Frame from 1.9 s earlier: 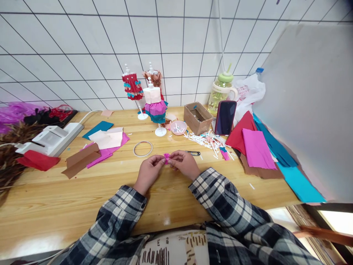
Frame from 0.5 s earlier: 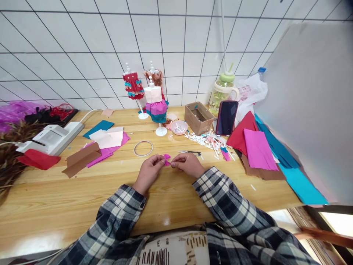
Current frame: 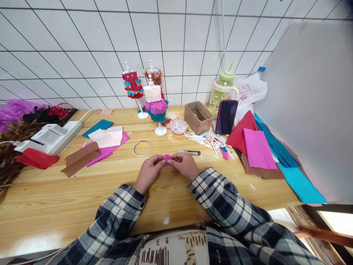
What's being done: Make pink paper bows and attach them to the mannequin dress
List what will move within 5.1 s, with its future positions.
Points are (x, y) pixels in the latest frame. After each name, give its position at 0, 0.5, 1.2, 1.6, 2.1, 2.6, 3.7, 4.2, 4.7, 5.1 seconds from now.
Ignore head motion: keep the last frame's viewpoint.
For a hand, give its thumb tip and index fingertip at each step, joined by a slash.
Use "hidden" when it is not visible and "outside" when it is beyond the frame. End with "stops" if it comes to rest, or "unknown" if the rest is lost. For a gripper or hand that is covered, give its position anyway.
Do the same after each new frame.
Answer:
left hand: (168, 160)/(168, 161) (169, 161)/(168, 161) (168, 159)/(168, 160) (170, 161)/(171, 159) (168, 160)/(169, 159) (170, 163)/(169, 163) (168, 163)/(167, 154) (166, 159)/(162, 151) (166, 159)/(163, 153) (165, 156)/(159, 150)

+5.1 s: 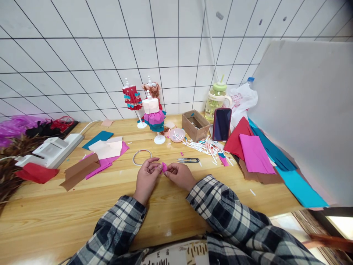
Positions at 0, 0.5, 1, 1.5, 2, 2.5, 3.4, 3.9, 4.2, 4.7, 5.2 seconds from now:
left hand: (164, 165)/(159, 159) (168, 169)/(163, 158) (169, 171)/(165, 159) (166, 169)/(163, 160) (167, 169)/(163, 160) (163, 169)/(164, 161) (169, 170)/(166, 161) (167, 169)/(163, 161) (172, 175)/(170, 170) (168, 170)/(166, 167) (162, 162)/(162, 162)
right hand: (164, 172)/(165, 173) (167, 169)/(167, 170) (170, 166)/(170, 168) (170, 167)/(170, 164) (168, 171)/(167, 170) (170, 168)/(170, 168) (169, 171)/(170, 156) (169, 167)/(169, 166) (170, 171)/(171, 171) (169, 169)/(170, 170) (187, 161)/(190, 157)

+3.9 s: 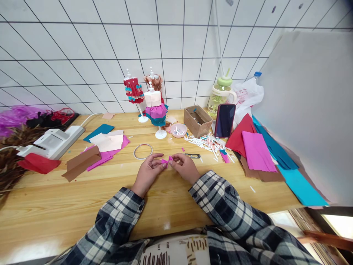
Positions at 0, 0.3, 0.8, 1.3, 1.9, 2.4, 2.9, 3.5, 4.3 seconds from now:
black-handled thread snips: (192, 155) (192, 155) (192, 155) (188, 156) (177, 160) (175, 167) stops
left hand: (168, 164)/(164, 155) (173, 170)/(171, 165) (168, 165)/(167, 161) (163, 157)/(163, 157) (166, 164)/(167, 165) (168, 166)/(168, 166) (169, 166)/(168, 167) (169, 167)/(169, 168) (169, 162)/(167, 160)
right hand: (170, 162)/(170, 160) (171, 166)/(171, 165) (170, 164)/(170, 165) (188, 156)/(191, 152) (180, 160)/(179, 162) (176, 161)/(180, 170) stops

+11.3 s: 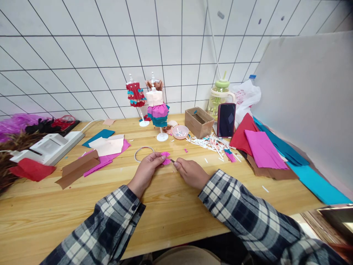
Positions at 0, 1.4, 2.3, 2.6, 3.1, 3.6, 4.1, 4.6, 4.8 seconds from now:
small pink paper bow: (165, 158) (153, 153) (167, 162) (168, 167) (173, 166) (178, 163) stops
black-handled thread snips: (173, 161) (179, 146) (189, 147) (196, 142) stops
thin white tape roll: (145, 154) (145, 154) (145, 154) (145, 154) (145, 154) (149, 148) (164, 155) (164, 157) (161, 159)
left hand: (167, 157)/(166, 156) (153, 152)/(152, 151) (168, 164)/(163, 159) (173, 168)/(167, 161) (164, 163)/(164, 156) (150, 155)/(151, 157) (168, 170)/(174, 163) stops
right hand: (174, 164)/(177, 169) (180, 149)/(176, 147) (188, 155)/(187, 147) (172, 166)/(172, 169) (176, 165)/(177, 167) (181, 156)/(180, 147) (169, 163)/(168, 156) (170, 164)/(168, 159) (170, 165)/(169, 162)

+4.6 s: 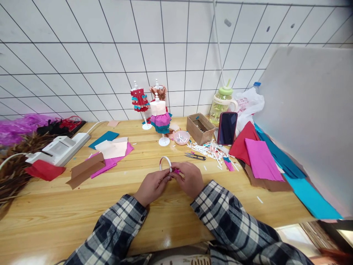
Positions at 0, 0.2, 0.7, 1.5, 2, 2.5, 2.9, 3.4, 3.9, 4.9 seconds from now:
thin white tape roll: (165, 166) (163, 167) (162, 166) (152, 158) stops
short white tape strip: hidden hidden hidden hidden (174, 171) (168, 167) (170, 168) (171, 170) (167, 171) (169, 174)
left hand: (170, 178)/(175, 175) (169, 178)/(174, 172) (170, 176)/(176, 172) (149, 161)/(153, 167) (168, 173)/(169, 171) (167, 171)/(170, 169) (167, 172)/(172, 171) (169, 173)/(171, 173) (164, 171)/(167, 172) (167, 174)/(170, 176)
right hand: (171, 173)/(169, 167) (171, 173)/(170, 170) (172, 172)/(169, 167) (174, 170)/(173, 173) (175, 171)/(174, 172) (177, 167)/(174, 163) (172, 172)/(171, 170) (172, 171)/(171, 173) (171, 173)/(165, 172) (172, 173)/(171, 174)

